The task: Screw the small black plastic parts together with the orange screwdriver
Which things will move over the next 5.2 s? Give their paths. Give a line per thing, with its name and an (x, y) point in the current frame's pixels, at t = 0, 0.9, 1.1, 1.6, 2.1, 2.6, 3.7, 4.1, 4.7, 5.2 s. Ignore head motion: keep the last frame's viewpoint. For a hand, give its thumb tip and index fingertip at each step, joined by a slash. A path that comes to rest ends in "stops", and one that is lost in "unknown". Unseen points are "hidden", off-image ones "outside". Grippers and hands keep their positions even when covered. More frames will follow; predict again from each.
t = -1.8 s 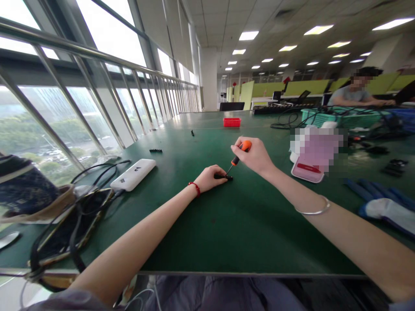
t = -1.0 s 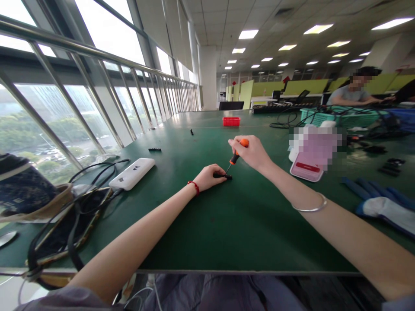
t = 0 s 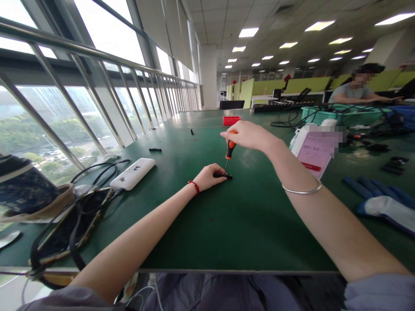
right hand: (224, 136)/(232, 144) (223, 145)/(224, 140) (219, 139)/(228, 145) (224, 144)/(225, 142) (221, 140)/(228, 147) (224, 146)/(225, 142) (221, 141)/(228, 146) (222, 141)/(228, 146) (221, 142)/(227, 146) (226, 137)/(228, 144)

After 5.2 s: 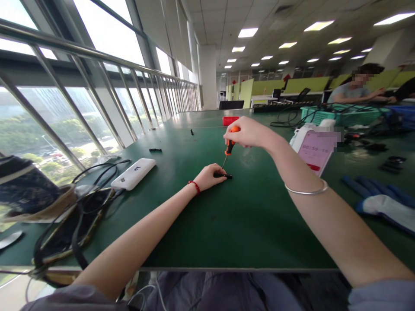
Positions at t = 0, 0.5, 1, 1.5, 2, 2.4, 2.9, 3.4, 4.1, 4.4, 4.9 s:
orange and black screwdriver: (230, 147) (236, 168) (234, 169) (233, 171) (234, 172) (236, 168) (251, 162) stops
right hand: (225, 137)/(227, 144) (233, 178)/(233, 174) (233, 178)/(231, 175) (232, 179)/(231, 177) (233, 180)/(232, 178) (236, 176)/(232, 171) (249, 153)/(254, 159) (247, 154)/(252, 163) (246, 160)/(252, 147) stops

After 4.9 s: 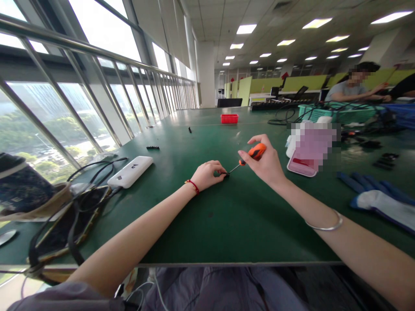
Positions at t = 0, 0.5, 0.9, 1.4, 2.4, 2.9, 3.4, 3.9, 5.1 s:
orange and black screwdriver: (246, 159) (247, 163) (238, 165) (243, 164) (240, 166) stops
small black plastic part: (226, 175) (226, 174) (225, 174) (226, 176) (162, 164) stops
left hand: (224, 175)/(226, 176) (225, 175)/(225, 175) (224, 170)/(225, 170) (225, 180)/(227, 180) (164, 162)/(159, 161) (160, 160)/(152, 160) (164, 161)/(155, 164) (162, 161)/(155, 162) (160, 162)/(156, 161)
right hand: (242, 155)/(250, 147) (241, 156)/(245, 162) (234, 171)/(232, 170) (240, 168)/(237, 167) (239, 172)/(235, 170) stops

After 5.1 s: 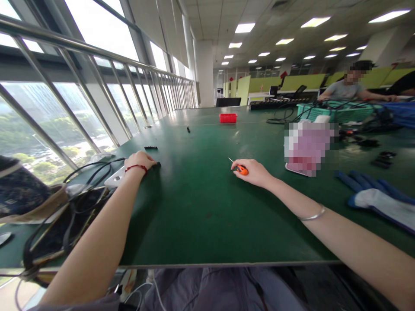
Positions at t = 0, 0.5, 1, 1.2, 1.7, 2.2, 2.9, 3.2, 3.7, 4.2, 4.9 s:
orange and black screwdriver: (238, 167) (238, 167) (238, 164) (244, 159) (241, 154) (245, 156) (244, 157) (244, 157) (245, 157) (230, 144) (235, 146)
small black plastic part: (156, 165) (156, 165) (184, 165) (195, 165) (224, 173) stops
right hand: (237, 173)/(233, 171) (236, 173)/(232, 171) (233, 169)/(232, 168) (237, 158)/(238, 156) (241, 149)/(244, 152) (243, 149)/(249, 154) (243, 149)/(249, 154) (242, 150)/(248, 155) (243, 149)/(249, 154) (226, 136)/(229, 134) (232, 139)/(235, 139)

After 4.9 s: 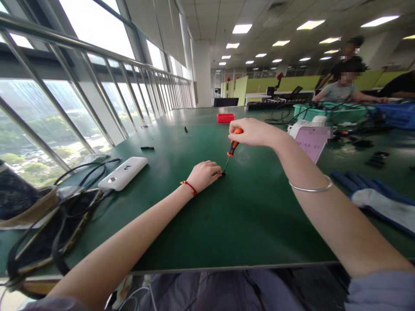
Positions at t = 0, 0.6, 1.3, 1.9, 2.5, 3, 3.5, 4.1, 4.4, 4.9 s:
right hand: (230, 139)/(233, 140) (225, 136)/(234, 143) (230, 144)/(228, 134) (226, 141)/(230, 138) (222, 138)/(227, 142) (222, 138)/(225, 137) stops

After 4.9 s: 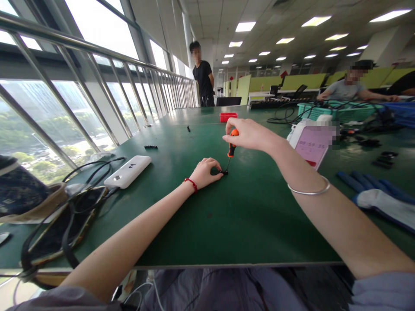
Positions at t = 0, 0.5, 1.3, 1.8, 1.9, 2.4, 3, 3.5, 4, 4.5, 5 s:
right hand: (226, 140)/(228, 134) (225, 139)/(229, 139) (225, 137)/(232, 140) (227, 139)/(231, 137) (230, 140)/(229, 133) (230, 142)/(229, 137) (228, 142)/(230, 139) (222, 144)/(235, 143) (226, 144)/(229, 139) (228, 144)/(226, 137) (225, 145)/(228, 149)

